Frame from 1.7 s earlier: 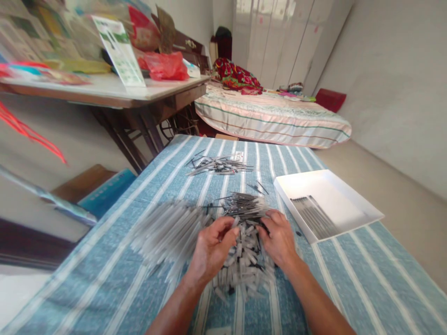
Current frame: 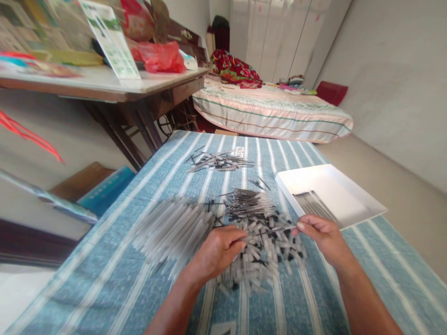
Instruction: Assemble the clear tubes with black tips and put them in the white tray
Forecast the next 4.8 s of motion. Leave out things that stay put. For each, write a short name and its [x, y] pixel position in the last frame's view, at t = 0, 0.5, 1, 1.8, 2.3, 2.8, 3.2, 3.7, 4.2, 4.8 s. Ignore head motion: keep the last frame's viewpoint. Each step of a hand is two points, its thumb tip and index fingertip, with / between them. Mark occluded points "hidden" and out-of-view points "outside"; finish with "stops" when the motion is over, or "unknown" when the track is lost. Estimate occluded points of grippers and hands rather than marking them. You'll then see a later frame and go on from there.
clear pen tube: [242, 238] [243, 240] [244, 233] [250, 236] [249, 240] [251, 243] [253, 245] [253, 245] [254, 247] [255, 250]
thin ink refill: [275, 231] [258, 237] hidden hidden hidden hidden hidden hidden hidden hidden
small black pen tip: hidden hidden hidden [258, 241] [254, 247] [256, 247] [262, 244] [262, 244] [261, 246] [261, 249]
left hand: [243, 243]/[244, 253] [246, 245]/[249, 252] [248, 239]/[251, 238] [254, 243]/[254, 243] [254, 247]/[249, 245] [257, 250]/[252, 249] [256, 254]/[252, 254] [256, 254]/[252, 256] [255, 256]/[252, 258] [256, 259]/[252, 262]
right hand: [298, 224]/[296, 232] [271, 232]/[268, 238] [276, 237]/[272, 242] [258, 246]/[259, 246] [252, 253]/[250, 248] [254, 258]/[257, 256] [264, 243]/[267, 240] [264, 244]/[267, 243] [262, 247]/[266, 247] [264, 254]/[263, 251]

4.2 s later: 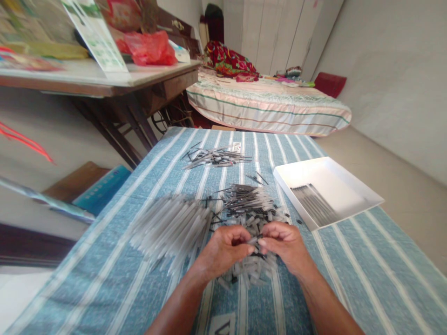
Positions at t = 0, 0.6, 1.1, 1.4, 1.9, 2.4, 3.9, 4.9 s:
clear pen tube: [251, 242] [253, 245] [252, 246] [252, 246] [252, 245] [254, 246] [248, 239] [234, 221]
left hand: [252, 250]/[249, 252] [253, 254]/[249, 256] [253, 254]/[250, 258] [252, 254]/[249, 256] [252, 253]/[250, 257] [252, 254]/[252, 257] [249, 243]/[250, 247] [240, 221]/[236, 226]
right hand: [259, 241]/[263, 241] [261, 248]/[260, 245] [259, 241]/[269, 260] [258, 243]/[267, 256] [257, 244]/[264, 254] [258, 241]/[268, 257] [263, 230]/[274, 251] [269, 242]/[270, 249]

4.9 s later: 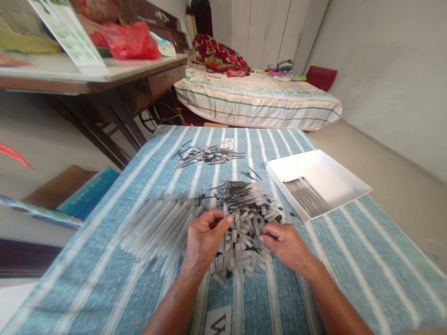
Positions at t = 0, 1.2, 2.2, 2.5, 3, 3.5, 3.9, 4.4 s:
clear pen tube: [226, 219] [221, 222] [219, 219] [219, 222] [216, 219] [216, 219] [218, 219] [226, 223]
clear pen cap: hidden hidden hidden [246, 245] [247, 243] [246, 240] [247, 235] [247, 232]
left hand: [232, 218]/[229, 223] [222, 212]/[219, 217] [221, 211]/[218, 216] [220, 211]/[217, 215] [215, 210]/[214, 213] [216, 210]/[215, 214] [217, 210]/[215, 215] [224, 213]/[223, 219]
right hand: [263, 237]/[264, 244] [257, 237]/[253, 235] [253, 240]/[252, 244] [253, 246]/[251, 251] [253, 245]/[252, 251] [254, 242]/[253, 247] [252, 238]/[254, 234] [252, 229]/[260, 219]

